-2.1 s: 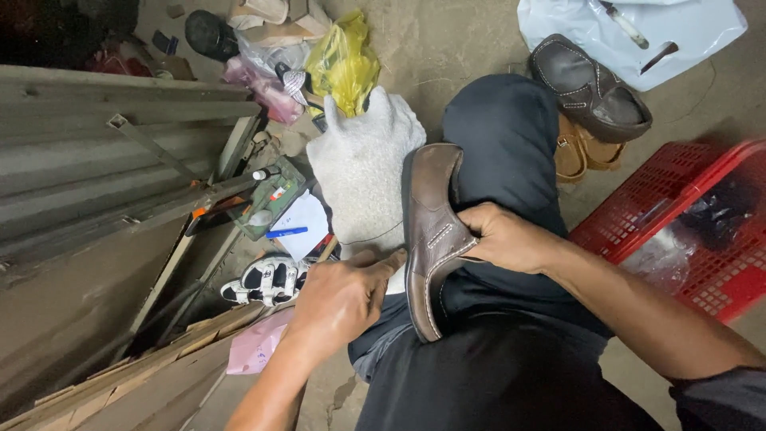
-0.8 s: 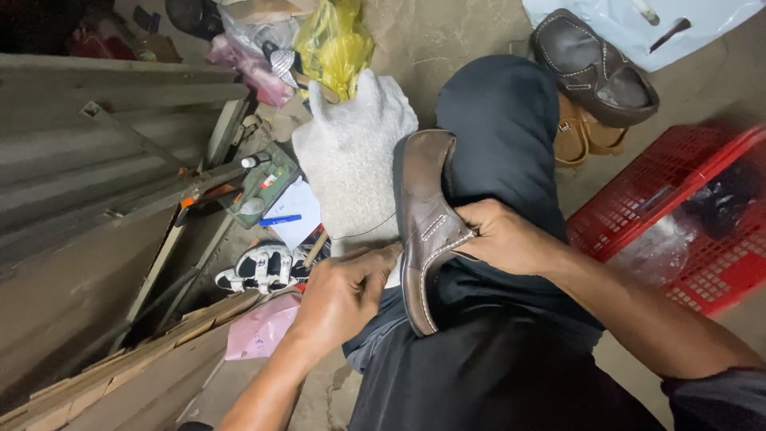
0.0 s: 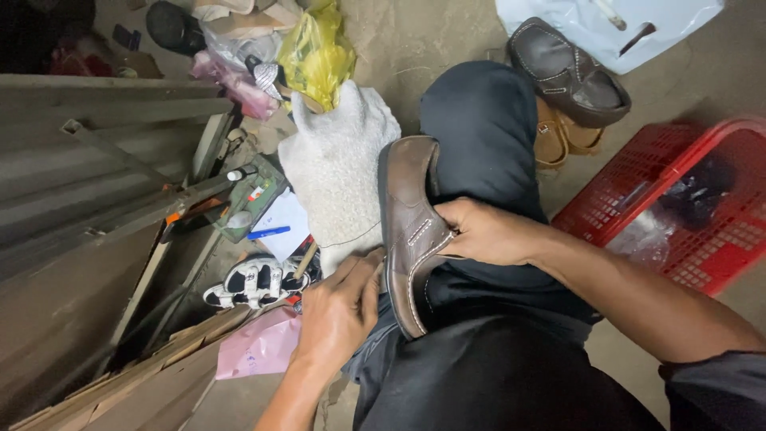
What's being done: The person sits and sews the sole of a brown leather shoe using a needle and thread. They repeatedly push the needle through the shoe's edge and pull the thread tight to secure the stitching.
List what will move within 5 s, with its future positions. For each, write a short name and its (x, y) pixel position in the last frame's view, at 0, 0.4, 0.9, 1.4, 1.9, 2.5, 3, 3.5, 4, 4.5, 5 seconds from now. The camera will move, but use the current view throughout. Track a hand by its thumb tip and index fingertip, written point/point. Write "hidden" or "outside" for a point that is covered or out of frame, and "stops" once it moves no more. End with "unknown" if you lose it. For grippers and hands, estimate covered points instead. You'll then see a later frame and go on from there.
brown leather shoe: (409, 230) (404, 234) (401, 235) (400, 234) (398, 232) (395, 236) (398, 231) (400, 234) (400, 232) (403, 225) (403, 225)
wooden-handled sewing awl: hidden (369, 262) (362, 268) (350, 279) (354, 277) (311, 308) (313, 297) (339, 295) (336, 334) (290, 307) (328, 310)
thin dark thread: (359, 236) (359, 236) (359, 236) (355, 244) (357, 243) (353, 272) (368, 260) (366, 254) (370, 268) (349, 262) (348, 258)
left hand: (372, 274)/(383, 256) (354, 280)/(370, 259) (384, 280)/(355, 277) (377, 283)/(341, 293) (379, 278)/(354, 290) (344, 308)/(307, 325) (343, 280)/(334, 296) (364, 280)/(367, 282) (358, 314)/(343, 342) (317, 281)/(306, 301) (343, 290)/(356, 282)
right hand: (423, 257)/(423, 252) (444, 233)/(418, 234) (452, 235)/(460, 247) (443, 233)/(421, 225) (439, 233)/(413, 223) (447, 240)/(442, 231) (459, 197)/(466, 162) (404, 229)/(381, 170) (399, 228)/(378, 199) (457, 225)/(448, 184) (475, 149)/(500, 176)

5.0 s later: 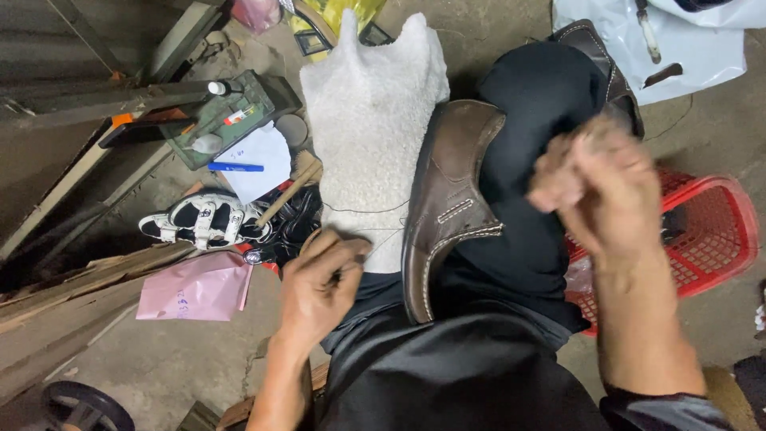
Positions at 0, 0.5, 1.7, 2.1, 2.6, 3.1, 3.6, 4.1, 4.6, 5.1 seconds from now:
brown leather shoe: (444, 206) (444, 206) (475, 208) (471, 212) (455, 215) (454, 215) (462, 213) stops
wooden-handled sewing awl: (333, 279) (361, 272) (404, 271) (398, 271) (376, 260) (148, 314) (304, 265) (352, 270) (349, 264) (345, 259)
thin dark thread: (377, 227) (396, 219) (396, 211) (395, 214) (413, 238) (377, 226) (396, 224) stops
left hand: (353, 260)/(371, 254) (373, 257)/(390, 245) (443, 241)/(448, 231) (438, 242)/(445, 232) (402, 267)/(397, 271) (113, 281)/(122, 305) (335, 241)/(341, 227) (363, 261)/(390, 237) (357, 259)/(347, 295) (383, 239)/(384, 249)
right hand: (572, 147)/(586, 183) (503, 193)/(481, 189) (512, 187)/(497, 178) (503, 187)/(489, 182) (482, 189)/(470, 190) (482, 202)/(498, 216) (629, 189)/(626, 193) (521, 213)/(516, 189) (674, 197)/(651, 213) (638, 187)/(635, 189)

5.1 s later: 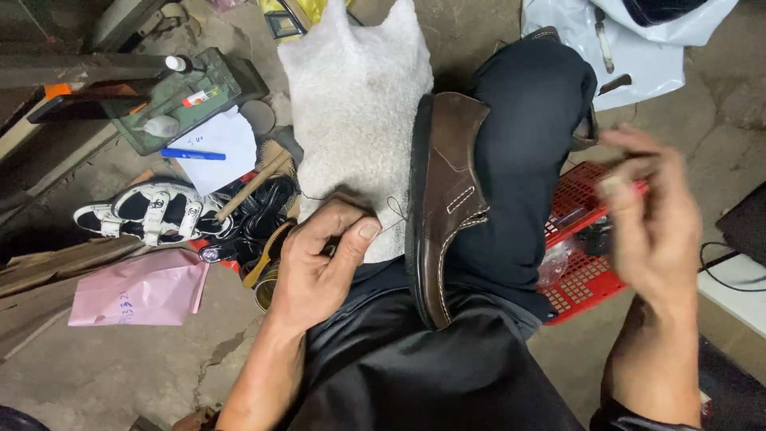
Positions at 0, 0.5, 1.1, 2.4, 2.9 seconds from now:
brown leather shoe: (444, 206) (444, 206) (444, 206) (448, 214) (471, 203)
wooden-handled sewing awl: (330, 248) (364, 260) (384, 256) (393, 312) (333, 240)
thin dark thread: (394, 212) (356, 208) (353, 217) (361, 235) (361, 235)
left hand: (372, 227)/(371, 238) (395, 245)/(403, 230) (412, 230)/(414, 225) (438, 314)/(415, 254) (335, 245)/(344, 217)
right hand: (615, 178)/(610, 181) (655, 114)/(636, 152) (614, 135)/(618, 166) (448, 238)/(477, 245) (507, 241)/(492, 201)

